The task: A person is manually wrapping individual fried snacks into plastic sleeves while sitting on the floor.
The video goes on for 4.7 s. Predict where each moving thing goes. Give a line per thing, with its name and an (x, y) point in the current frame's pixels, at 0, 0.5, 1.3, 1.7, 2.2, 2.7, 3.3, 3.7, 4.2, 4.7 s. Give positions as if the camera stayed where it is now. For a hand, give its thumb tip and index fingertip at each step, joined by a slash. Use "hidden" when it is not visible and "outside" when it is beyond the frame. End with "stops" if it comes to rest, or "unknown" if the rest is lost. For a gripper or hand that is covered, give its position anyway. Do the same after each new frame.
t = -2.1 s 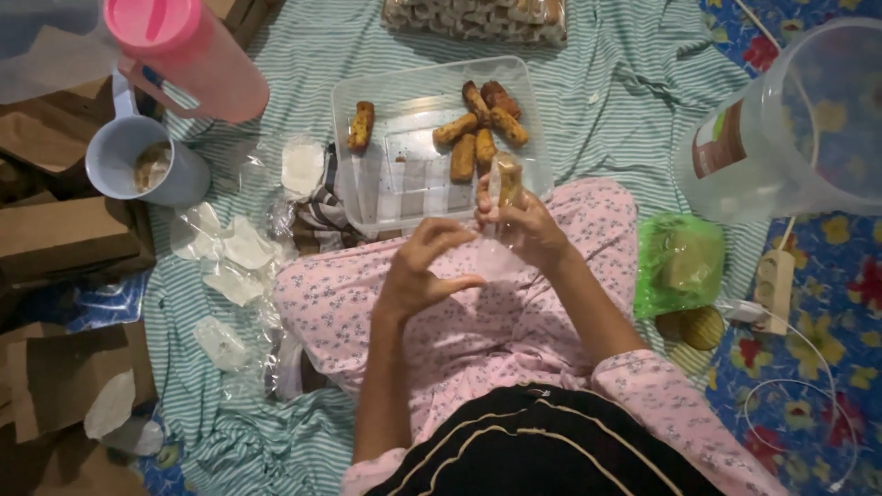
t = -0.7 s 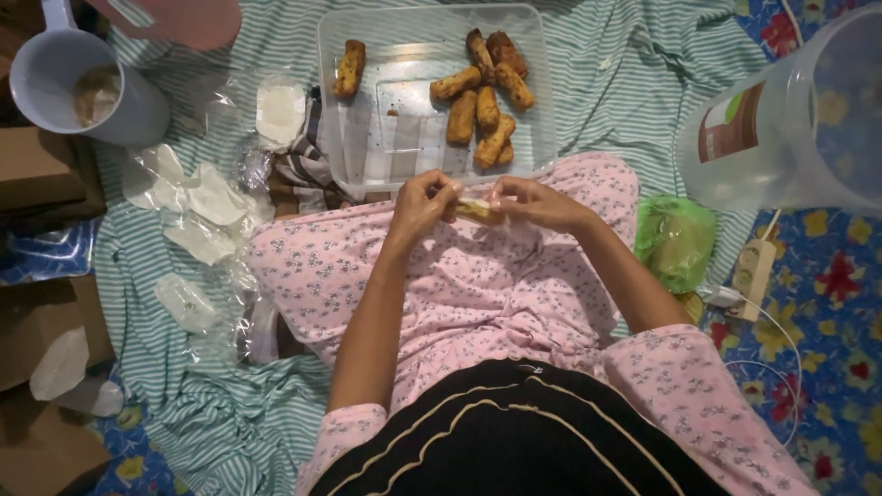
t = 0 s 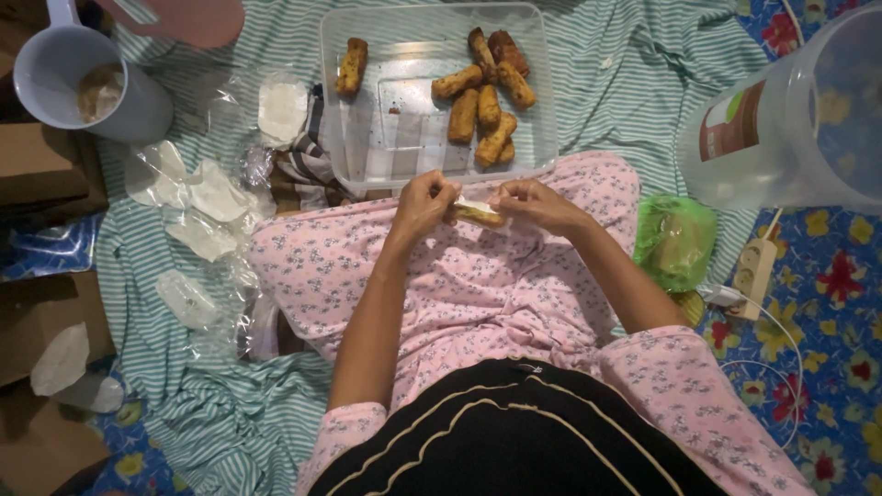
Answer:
fried snack in clear plastic sleeve: (478, 212) (478, 212) (480, 208) (489, 195) (485, 201) (477, 191) (470, 195) (477, 185) (515, 149) (525, 142)
left hand: (459, 188)/(455, 198) (456, 192)/(449, 203) (447, 194)/(456, 189) (469, 210)/(472, 163) (479, 214)/(479, 186) (472, 201)/(465, 183) (467, 209)/(464, 190) (457, 178)/(448, 164) (449, 174)/(449, 165) (486, 175)/(481, 144)
right hand: (492, 200)/(503, 209) (488, 201)/(506, 208) (498, 197)/(505, 199) (507, 189)/(510, 190) (505, 195)/(503, 199) (522, 211)/(520, 225) (473, 216)/(463, 189) (466, 202)/(467, 195) (537, 140)/(506, 135) (571, 137)/(530, 125)

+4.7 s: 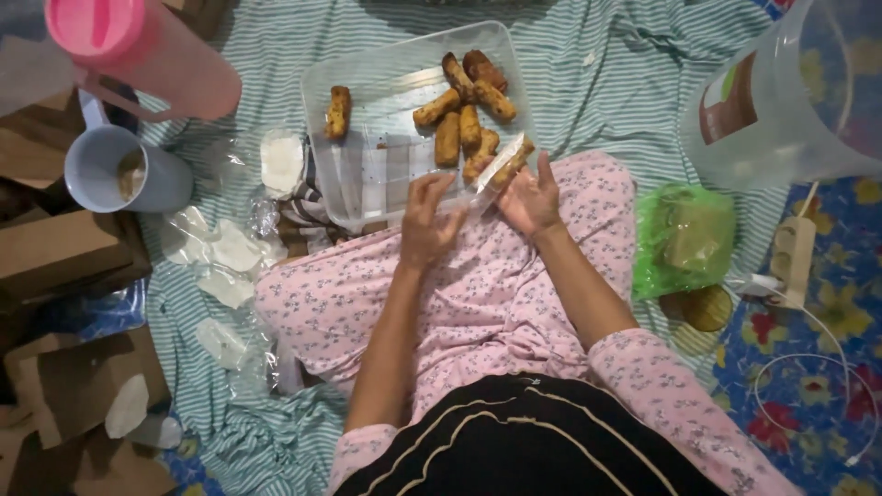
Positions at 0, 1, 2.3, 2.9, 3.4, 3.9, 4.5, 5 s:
fried snack in clear plastic sleeve: (504, 164) (522, 165) (507, 176) (519, 164) (504, 171) (496, 177) stops
left hand: (468, 203)/(458, 175) (468, 213)/(470, 201) (453, 215)/(435, 197) (472, 238)/(464, 230) (464, 222)/(466, 215) (459, 210)/(457, 202) (456, 210)/(455, 209) (464, 214)/(458, 206)
right hand: (549, 152)/(507, 146) (532, 162)/(517, 150) (521, 167)/(500, 161) (534, 157)/(513, 153) (522, 165)/(507, 160) (505, 175)/(494, 160) (501, 179)/(493, 166) (506, 178)/(497, 168)

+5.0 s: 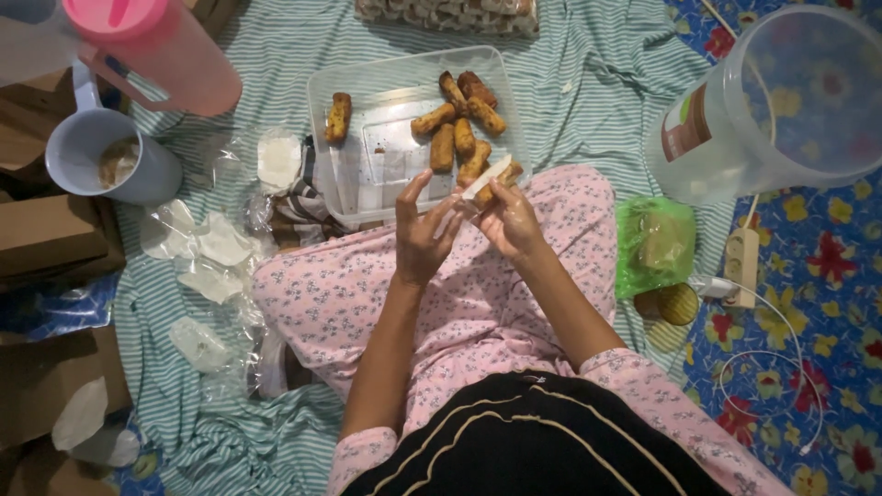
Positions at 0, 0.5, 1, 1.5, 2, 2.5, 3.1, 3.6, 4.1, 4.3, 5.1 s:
left hand: (463, 207)/(458, 197) (467, 206)/(463, 203) (472, 210)/(461, 200) (465, 207)/(457, 208) (467, 208)/(456, 209) (467, 206)/(455, 212) (469, 215)/(472, 209) stops

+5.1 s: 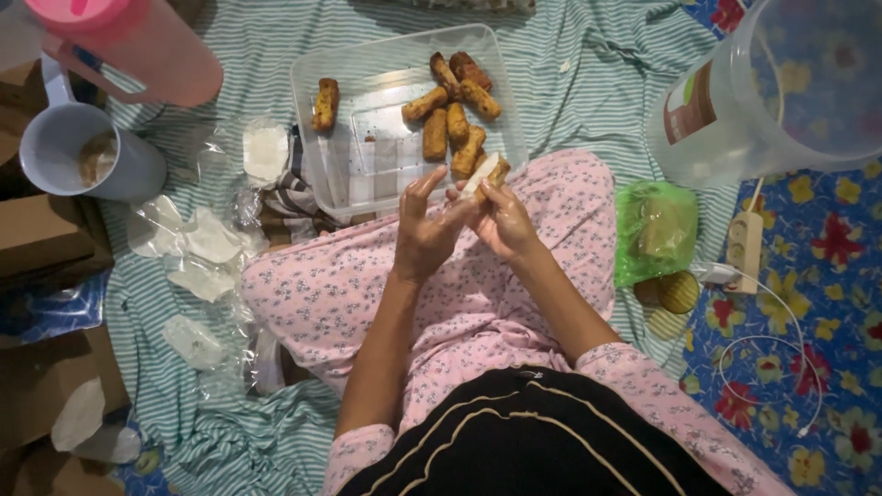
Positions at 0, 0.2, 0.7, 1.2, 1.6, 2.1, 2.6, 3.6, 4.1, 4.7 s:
fried snack in clear plastic sleeve: (484, 178) (489, 174) (489, 177) (483, 178) (485, 179) (494, 172) (500, 167) (508, 168) (542, 169) (526, 187)
left hand: (471, 203)/(476, 203) (465, 207)/(475, 203) (465, 210)/(460, 196) (463, 205)/(465, 211) (469, 209)/(472, 213) (470, 210)/(471, 214) (461, 210)/(458, 205) (449, 209)/(450, 207) (420, 189)/(402, 176) (413, 197)/(402, 174)
right hand: (487, 181)/(480, 176) (495, 177)/(487, 172) (494, 179)/(484, 175) (488, 182)/(482, 177) (492, 179)/(486, 175) (469, 206)/(486, 172) (476, 204)/(500, 166) (479, 197)/(508, 164) (517, 198)/(541, 162) (502, 220)/(524, 184)

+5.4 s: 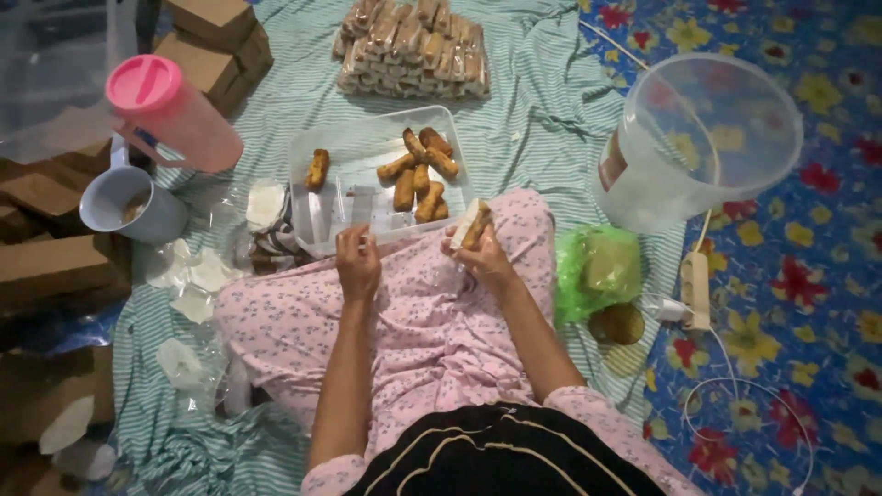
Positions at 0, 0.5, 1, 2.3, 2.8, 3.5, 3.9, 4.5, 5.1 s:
fried snack in clear plastic sleeve: (471, 226) (424, 269) (387, 309) (379, 198) (385, 132) (396, 134) (392, 132) (385, 142) (374, 148)
left hand: (373, 237)/(370, 226) (306, 238)/(304, 230) (272, 232)/(269, 225) (295, 191)/(301, 184) (348, 188)/(347, 186) (349, 187)/(349, 188) (351, 183)/(351, 178) (350, 187)/(337, 172) (353, 201)/(355, 206)
right hand: (451, 257)/(469, 218) (410, 314)/(417, 260) (386, 361)/(378, 285) (366, 239)/(369, 185) (364, 159)/(375, 134) (374, 159)/(384, 138) (371, 160)/(384, 134) (367, 174)/(375, 147) (361, 182)/(367, 147)

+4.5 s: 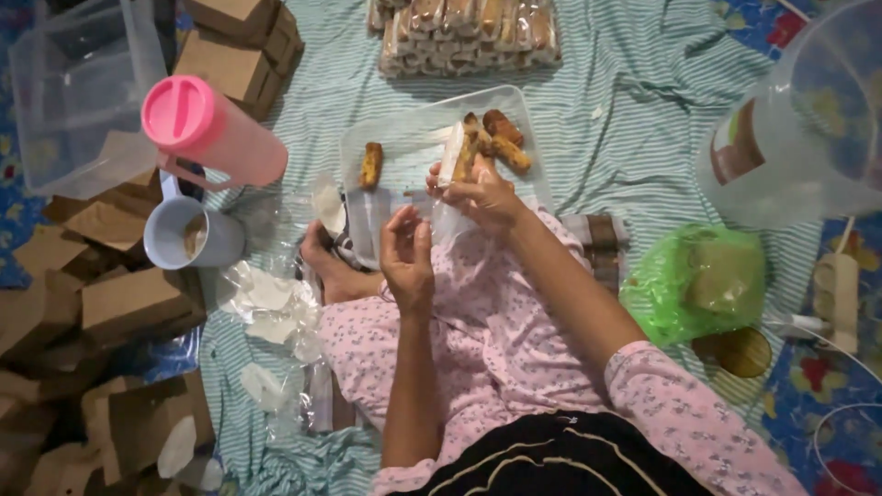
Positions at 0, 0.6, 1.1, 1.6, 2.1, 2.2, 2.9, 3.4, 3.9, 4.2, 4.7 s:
fried snack in clear plastic sleeve: (459, 153) (447, 165) (439, 172) (447, 165) (452, 160) (453, 159) (451, 163) (443, 170) stops
left hand: (427, 225)/(410, 206) (430, 235)/(432, 239) (424, 234)/(421, 233) (422, 236)/(416, 233) (438, 242)/(414, 225) (432, 241)/(411, 225) (435, 238)/(413, 225) (434, 228)/(432, 221) (432, 224)/(426, 217) (434, 224)/(430, 221) (436, 223)/(432, 213)
right hand: (441, 196)/(447, 159) (436, 208)/(439, 163) (434, 215)/(436, 171) (439, 207)/(445, 166) (438, 201)/(447, 161) (439, 199)/(447, 161) (440, 203)/(447, 165) (440, 212)/(446, 172) stops

